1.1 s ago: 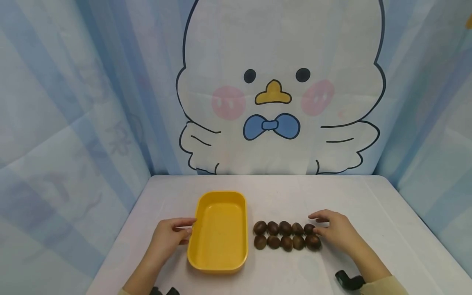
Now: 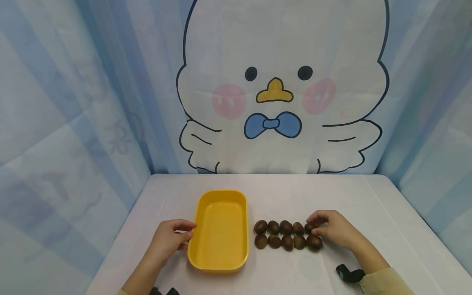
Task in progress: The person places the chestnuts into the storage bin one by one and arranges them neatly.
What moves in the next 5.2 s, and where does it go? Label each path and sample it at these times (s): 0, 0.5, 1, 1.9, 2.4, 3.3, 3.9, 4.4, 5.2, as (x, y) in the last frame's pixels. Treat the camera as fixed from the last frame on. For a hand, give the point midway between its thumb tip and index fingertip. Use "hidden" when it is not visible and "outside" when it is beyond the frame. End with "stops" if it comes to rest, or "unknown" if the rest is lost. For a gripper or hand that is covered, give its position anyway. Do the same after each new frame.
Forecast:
brown chestnut: (310, 228) (311, 226) (309, 222) (293, 214) (278, 210) (249, 203) (238, 199) (226, 199) (212, 202)
right hand: (310, 226) (309, 225) (308, 222) (292, 212) (277, 210) (249, 202) (238, 199) (226, 199) (212, 200)

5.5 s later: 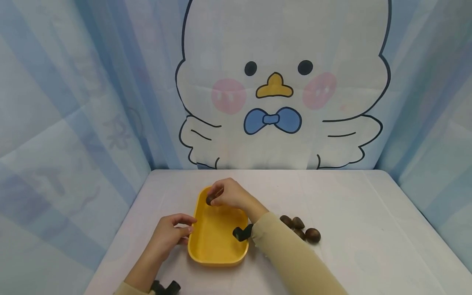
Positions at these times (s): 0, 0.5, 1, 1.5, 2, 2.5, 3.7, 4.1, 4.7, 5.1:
right hand: (211, 199) (210, 204) (211, 206) (211, 204) (213, 201) (218, 195) (248, 193) (263, 195) (282, 201) (295, 206)

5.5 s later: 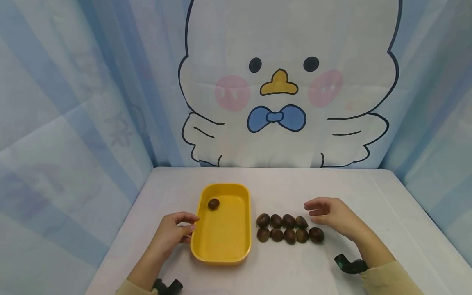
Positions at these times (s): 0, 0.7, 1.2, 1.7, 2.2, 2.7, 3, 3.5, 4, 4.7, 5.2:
large brown chestnut: (316, 235) (316, 235) (316, 236) (314, 230) (305, 225) (289, 216) (278, 211) (260, 205) (243, 198) (223, 195) (211, 201)
right hand: (307, 211) (315, 228) (315, 234) (313, 228) (303, 222) (288, 214) (277, 209) (260, 202) (244, 196) (225, 193) (212, 199)

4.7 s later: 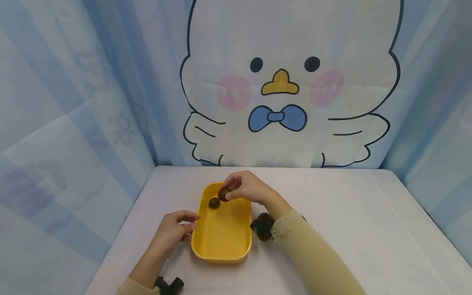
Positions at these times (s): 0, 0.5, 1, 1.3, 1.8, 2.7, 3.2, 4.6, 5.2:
large brown chestnut: (224, 194) (212, 200) (214, 208) (213, 210) stops
right hand: (225, 192) (213, 198) (216, 206) (213, 208) (213, 208) (218, 203) (222, 195) (249, 193) (267, 193)

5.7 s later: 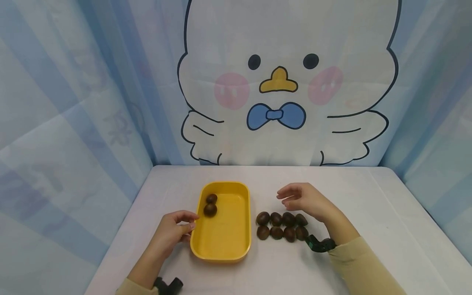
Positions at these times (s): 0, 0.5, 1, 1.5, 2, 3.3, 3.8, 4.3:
brown chestnut: (301, 220) (301, 220) (301, 220) (300, 219) (300, 219) (284, 207) (271, 202) (258, 201)
right hand: (281, 198) (292, 205) (300, 211) (299, 217) (299, 217) (282, 205) (270, 201) (257, 199)

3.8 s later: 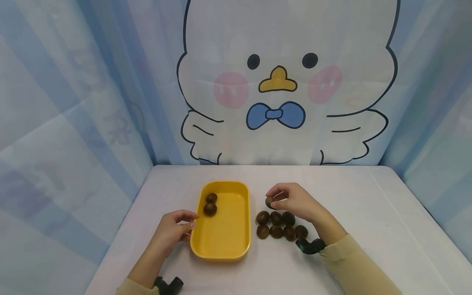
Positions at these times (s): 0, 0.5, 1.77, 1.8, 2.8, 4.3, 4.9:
brown chestnut: (271, 202) (258, 200) (223, 199) (222, 199) (209, 214) (209, 240) (209, 240)
right hand: (270, 200) (256, 198) (223, 198) (222, 198) (210, 212) (209, 221) (209, 231)

